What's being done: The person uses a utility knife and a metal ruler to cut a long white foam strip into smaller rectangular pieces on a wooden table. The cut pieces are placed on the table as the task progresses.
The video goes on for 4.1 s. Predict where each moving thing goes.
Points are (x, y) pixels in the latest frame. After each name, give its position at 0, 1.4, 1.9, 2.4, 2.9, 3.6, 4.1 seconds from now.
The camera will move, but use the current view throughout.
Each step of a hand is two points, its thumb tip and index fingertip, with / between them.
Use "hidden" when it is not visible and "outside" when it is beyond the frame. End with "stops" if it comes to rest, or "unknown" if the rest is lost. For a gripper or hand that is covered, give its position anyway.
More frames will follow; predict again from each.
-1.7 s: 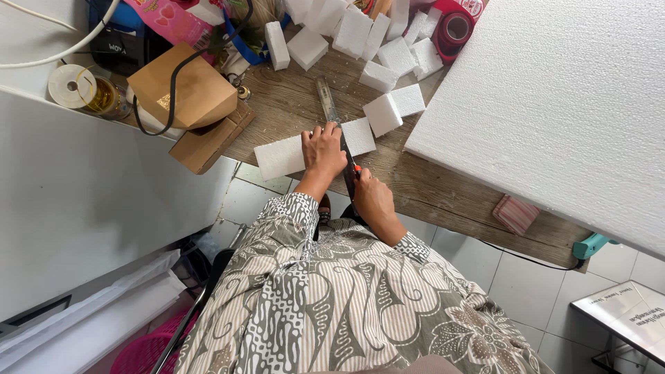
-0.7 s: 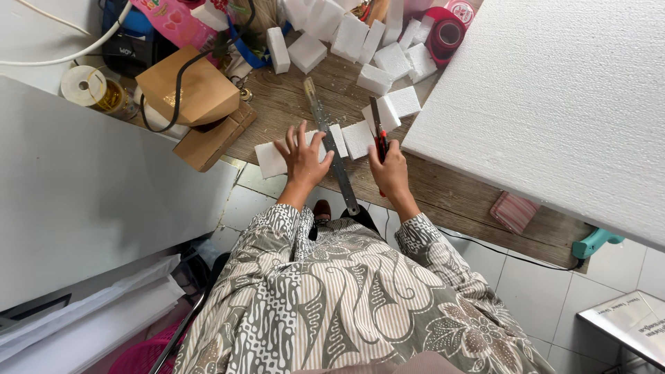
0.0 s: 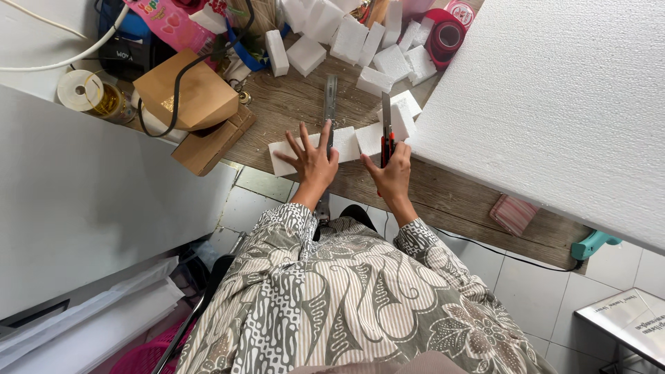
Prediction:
metal ruler: (327, 140) (314, 145) (320, 141) (321, 140) (322, 141) (327, 141) (331, 138)
small white foam block: (369, 139) (344, 145) (353, 140) (353, 135) stops
small white foam block: (400, 119) (352, 89) stops
left hand: (332, 154)/(327, 122) (340, 171)/(328, 119) (350, 165)/(336, 116) (351, 160)/(335, 115) (343, 160)/(336, 111) (330, 167)/(325, 132) (336, 165)/(332, 133)
right hand: (362, 157)/(389, 150) (361, 142)/(372, 137) (363, 138)/(376, 133) (361, 131)/(374, 127) stops

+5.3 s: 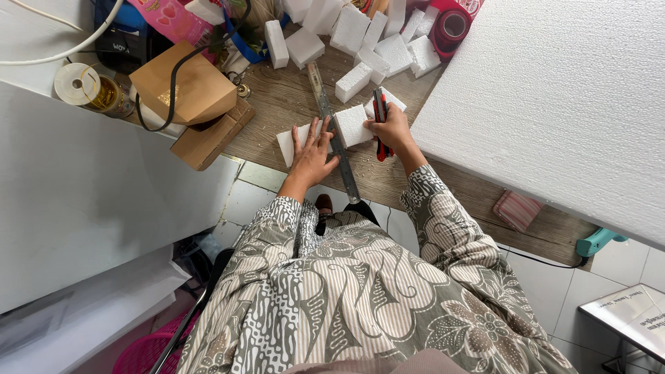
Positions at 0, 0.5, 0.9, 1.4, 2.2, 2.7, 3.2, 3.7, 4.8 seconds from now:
red and black utility knife: (380, 122) (381, 121) (380, 121) (381, 121) (370, 125) (381, 128) (370, 136) (361, 136) (349, 146)
small white foam block: (353, 126) (353, 125) (353, 125) (354, 124) (348, 124) (367, 103) stops
right hand: (361, 126)/(377, 120) (362, 124)/(377, 119) (363, 123)/(378, 118) (364, 124)/(379, 118) (341, 144)/(373, 125) (373, 133)/(377, 119) (372, 157)/(360, 125) (360, 151)/(364, 140) (350, 162)/(356, 145)

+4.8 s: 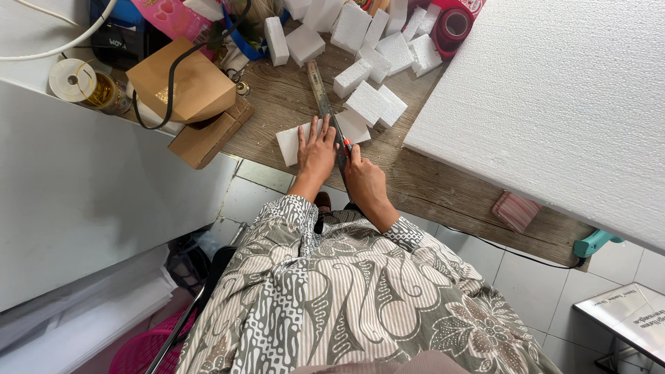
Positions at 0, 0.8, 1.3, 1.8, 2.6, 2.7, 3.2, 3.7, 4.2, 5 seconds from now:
red and black utility knife: (347, 146) (343, 138) (346, 144) (346, 145) (345, 148) (346, 148) (348, 153) (350, 159) (354, 166) (355, 169)
right hand: (348, 162)/(354, 146) (347, 158)/(352, 143) (351, 165)/(355, 149) (349, 167)/(355, 151) (348, 167)/(355, 155) (349, 166)/(356, 154) (349, 171)/(357, 162) (353, 178)/(359, 169) (357, 187)/(361, 176) (356, 186)/(362, 180)

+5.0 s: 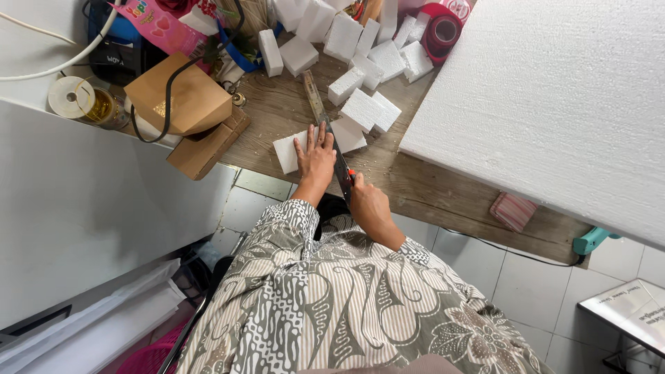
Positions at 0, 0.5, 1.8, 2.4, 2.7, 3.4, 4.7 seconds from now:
red and black utility knife: (352, 176) (358, 155) (345, 159) (349, 169) (355, 181) (364, 139) (343, 128)
metal ruler: (330, 138) (330, 139) (329, 139) (331, 140) (331, 141) (316, 146) (310, 138)
long white foam strip: (319, 144) (319, 145) (319, 146) (319, 146) (319, 145) (305, 148) (300, 150)
small white foam block: hidden hidden hidden hidden hidden (345, 138) (331, 137)
left hand: (334, 153)/(329, 136) (334, 153)/(329, 140) (334, 153)/(330, 139) (333, 152)/(339, 135) (333, 152)/(339, 134) (319, 154)/(314, 132) (312, 153)/(282, 138)
right hand: (354, 192)/(360, 187) (357, 173)/(366, 158) (347, 176)/(354, 161) (350, 185)/(357, 172) (357, 198)/(363, 185) (354, 150)/(361, 148) (335, 141)/(354, 138)

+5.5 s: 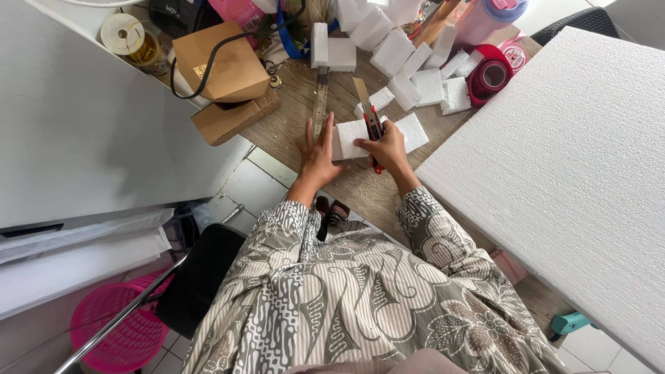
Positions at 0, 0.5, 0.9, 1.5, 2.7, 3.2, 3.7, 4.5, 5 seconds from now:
metal ruler: (318, 130) (321, 129) (313, 142) (314, 142) (327, 142) stops
left hand: (347, 167)/(331, 114) (344, 166)/(338, 116) (345, 165)/(330, 122) (341, 163)/(332, 125) (330, 156)/(326, 128) stops

